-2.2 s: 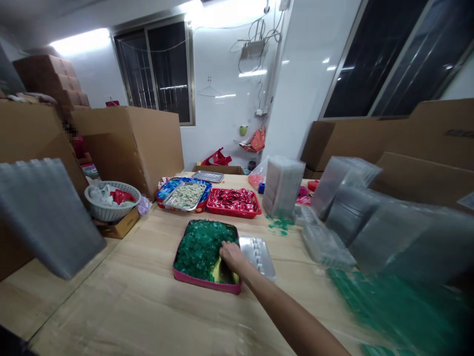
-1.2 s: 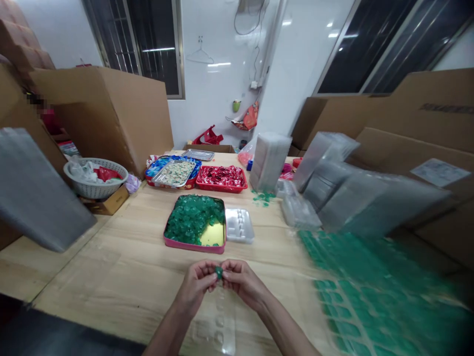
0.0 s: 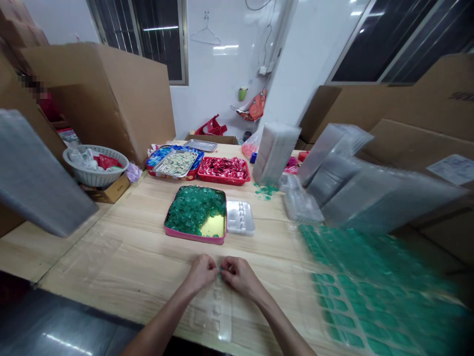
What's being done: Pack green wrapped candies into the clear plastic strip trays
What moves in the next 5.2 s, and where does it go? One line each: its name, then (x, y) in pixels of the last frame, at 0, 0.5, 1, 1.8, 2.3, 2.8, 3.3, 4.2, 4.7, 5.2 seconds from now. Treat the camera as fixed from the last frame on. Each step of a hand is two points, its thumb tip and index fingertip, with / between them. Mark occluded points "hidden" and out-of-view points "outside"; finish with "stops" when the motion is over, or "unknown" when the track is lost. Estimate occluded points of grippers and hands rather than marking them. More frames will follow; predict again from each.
green wrapped candy: (219, 272) (219, 273) (212, 263) stops
green wrapped candy: hidden hidden hidden (210, 247) (216, 269) (216, 276) (215, 278) (212, 271) stops
green wrapped candy: hidden hidden hidden hidden hidden hidden hidden hidden (207, 253) (212, 286)
left hand: (215, 269)/(217, 274) (214, 268)/(217, 273) (212, 269)/(212, 274) (205, 248)/(205, 248) (215, 268)/(211, 269) (215, 272)/(211, 277) (209, 277)/(211, 283) (211, 273)/(211, 276) (208, 261)/(206, 253) (214, 279)/(210, 284)
right hand: (226, 274)/(223, 275) (225, 270)/(221, 272) (219, 241)/(215, 245) (212, 253)/(212, 246) (217, 276)/(219, 267) (218, 281)/(220, 273) (220, 280)/(217, 281) (205, 229)/(199, 231) (208, 259)/(210, 254) (215, 284)/(216, 282)

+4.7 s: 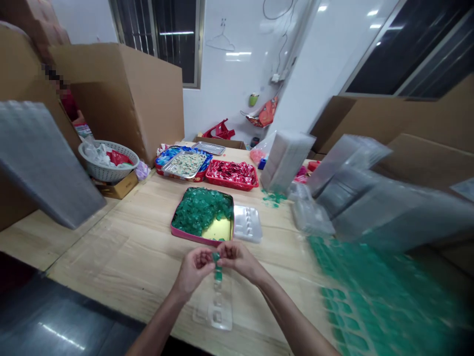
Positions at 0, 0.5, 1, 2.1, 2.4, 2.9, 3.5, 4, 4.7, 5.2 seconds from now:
green wrapped candy: (216, 256) (219, 290) (219, 288) (219, 281) stops
green wrapped candy: hidden hidden hidden hidden hidden (219, 265) (219, 294) (216, 296) (219, 291) (219, 291)
left hand: (216, 265)/(213, 256) (220, 284)/(216, 289) (219, 284)/(215, 290) (212, 279)/(213, 285) (214, 279)/(213, 285) (215, 273)/(216, 263) (220, 292)/(215, 290) (213, 293)/(215, 296) (213, 287)/(215, 291) (216, 265)/(218, 266)
right hand: (216, 263)/(217, 257) (221, 289)/(222, 287) (224, 286)/(224, 288) (224, 239)/(217, 239) (224, 236)/(218, 239) (224, 264)/(222, 261) (220, 297)/(221, 292) (221, 294)/(220, 301) (220, 217)/(217, 217) (219, 261)/(220, 263)

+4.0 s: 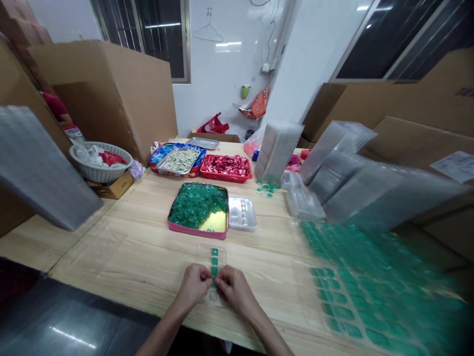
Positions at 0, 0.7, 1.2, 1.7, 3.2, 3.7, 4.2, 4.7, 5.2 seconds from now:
green wrapped candy: hidden hidden (213, 252) (218, 271) (213, 287) (215, 289) (216, 293) stops
left hand: (211, 280)/(212, 282) (211, 274)/(214, 278) (210, 253)/(213, 254) (219, 269)/(219, 270) (206, 289)/(212, 289) (213, 289)/(216, 290) (202, 254)/(215, 266) (217, 263)/(218, 266) (196, 257)/(197, 252)
right hand: (218, 280)/(217, 287) (215, 209)/(212, 209) (213, 249)/(215, 251) (220, 266)/(221, 270) (224, 283)/(218, 285) (223, 285)/(219, 290) (223, 279)/(217, 281) (252, 241)/(252, 248) (267, 196)/(267, 200)

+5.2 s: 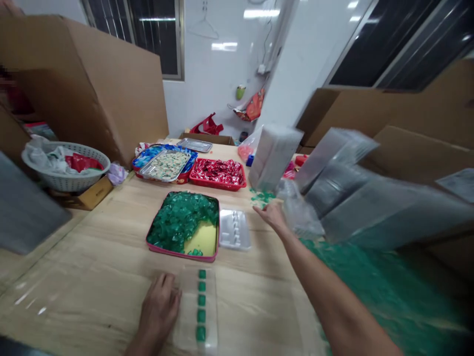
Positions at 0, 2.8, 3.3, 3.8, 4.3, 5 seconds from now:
clear plastic strip tray: hidden (231, 229) (231, 229) (236, 292) (242, 312) (214, 316)
right hand: (261, 209)/(261, 213) (239, 244)/(235, 245) (235, 243)/(233, 241) (238, 306)/(235, 303) (239, 244)/(234, 242) (235, 242)/(232, 239)

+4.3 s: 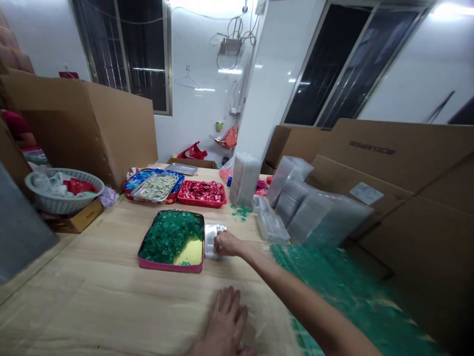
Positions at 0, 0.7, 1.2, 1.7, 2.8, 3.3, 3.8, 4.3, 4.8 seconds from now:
clear plastic strip tray: (226, 311) (202, 324) (152, 326) hidden hidden hidden hidden hidden hidden
clear plastic strip tray: (215, 240) (216, 241) (217, 258) (220, 312) (122, 321) hidden hidden hidden hidden
clear plastic strip tray: hidden hidden hidden (216, 239) (216, 242) (211, 308) (192, 324) (149, 324) hidden
clear plastic strip tray: hidden hidden hidden hidden hidden (216, 239) (215, 238) (216, 240) (218, 299)
left hand: outside/(249, 309) (224, 349)/(225, 321) (173, 332)/(173, 302) outside/(243, 303) (145, 327)/(145, 294) (239, 344)/(231, 293) outside/(214, 312) (167, 353)/(174, 312) (193, 344)/(194, 299)
right hand: (222, 252)/(218, 251) (219, 251)/(216, 250) (227, 277)/(224, 276) (221, 251)/(218, 251) (225, 250)/(223, 251) (223, 260)/(220, 261) (220, 248)/(219, 250) (223, 250)/(221, 250) (217, 312)/(217, 310)

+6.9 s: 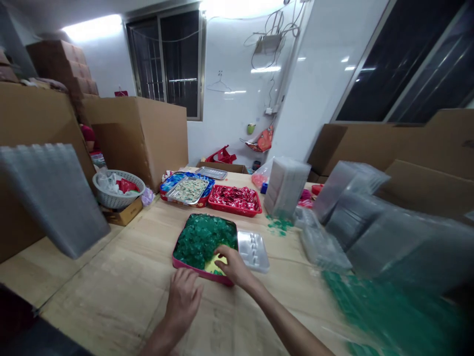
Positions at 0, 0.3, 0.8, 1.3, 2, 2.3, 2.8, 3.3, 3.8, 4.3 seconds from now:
green wrapped candy: hidden hidden (225, 281) (246, 316) (255, 353) outside (257, 313) (257, 312) (254, 307) (258, 309)
left hand: (198, 285)/(200, 280) (192, 254)/(195, 250) (224, 286)/(224, 286) (245, 319)/(240, 317) outside/(251, 338) outside/(252, 345) (249, 307)/(256, 307) (251, 309)/(259, 310) (253, 312)/(259, 314) (257, 312)/(258, 302)
right hand: (218, 262)/(214, 256) (212, 258)/(209, 254) (227, 289)/(227, 278) (246, 325)/(248, 318) outside/(253, 334) (264, 355)/(262, 339) (269, 314)/(261, 306) (271, 314)/(260, 311) (266, 312)/(258, 316) (232, 240)/(229, 236)

